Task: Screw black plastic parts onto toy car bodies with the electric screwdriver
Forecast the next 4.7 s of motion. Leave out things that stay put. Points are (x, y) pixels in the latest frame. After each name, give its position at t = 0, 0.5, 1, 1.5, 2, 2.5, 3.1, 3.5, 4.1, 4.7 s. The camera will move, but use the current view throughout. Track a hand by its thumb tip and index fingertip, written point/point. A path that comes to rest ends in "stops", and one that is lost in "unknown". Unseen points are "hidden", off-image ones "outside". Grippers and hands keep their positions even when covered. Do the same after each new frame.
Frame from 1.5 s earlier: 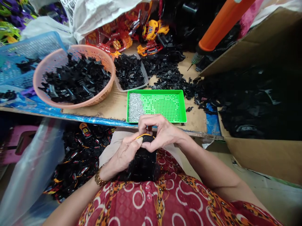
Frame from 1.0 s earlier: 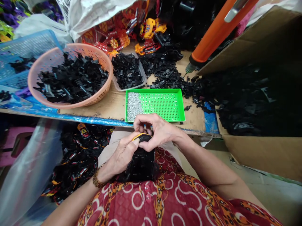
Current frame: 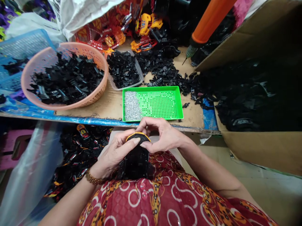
black and yellow toy car: (137, 157) (135, 157) (137, 159) (139, 159) (139, 160) (140, 158) (137, 156) (136, 154) (134, 151) (137, 147)
left hand: (140, 138)/(143, 143) (140, 139)/(141, 145) (142, 142)/(146, 143) (145, 141)/(143, 149) (145, 143)/(145, 150) (140, 136)/(147, 140) (136, 134)/(143, 140) (137, 136)/(143, 135) (140, 134)/(145, 132) (143, 130)/(144, 136)
right hand: (143, 146)/(140, 136) (142, 146)/(141, 135) (143, 146)/(141, 136) (148, 149)/(145, 136) (146, 151)/(145, 135) (143, 145)/(145, 134) (141, 142)/(142, 133) (144, 139)/(142, 132) (148, 127)/(145, 123) (192, 79)/(198, 73)

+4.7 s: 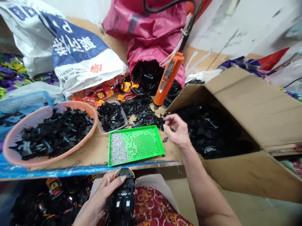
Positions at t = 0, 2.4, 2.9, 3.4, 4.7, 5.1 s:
orange electric screwdriver: (168, 80) (164, 107) (163, 108) (167, 104) (187, 118) (186, 117)
left hand: (128, 175)/(130, 180) (130, 173)/(131, 174) (131, 173)/(133, 178) unknown
right hand: (161, 126)/(164, 121) (147, 115)/(152, 109) (147, 117)/(151, 112) (146, 115)/(152, 108) (142, 151)/(146, 138) (141, 153)/(144, 138)

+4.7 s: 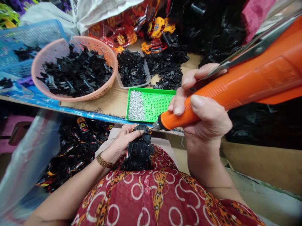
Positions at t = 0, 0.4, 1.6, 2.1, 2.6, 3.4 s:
orange electric screwdriver: (241, 85) (240, 83) (244, 105) (255, 95) (279, 63) (260, 69)
right hand: (190, 98)/(202, 79) (183, 102)/(193, 82) (169, 122)/(178, 106) (209, 105)/(221, 79) (206, 85)/(219, 71) (202, 87)/(211, 76)

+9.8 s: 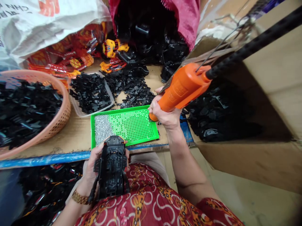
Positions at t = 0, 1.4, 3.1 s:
orange electric screwdriver: (179, 91) (187, 86) (155, 29)
right hand: (151, 103)/(155, 101) (150, 104)/(159, 99) (164, 126)/(160, 123)

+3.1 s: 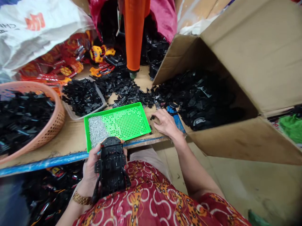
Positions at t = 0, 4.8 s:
black and yellow toy car: (112, 166) (107, 173)
left hand: (103, 144)/(115, 141) (105, 138)/(120, 147)
right hand: (156, 121)/(152, 118) (107, 158)/(115, 145)

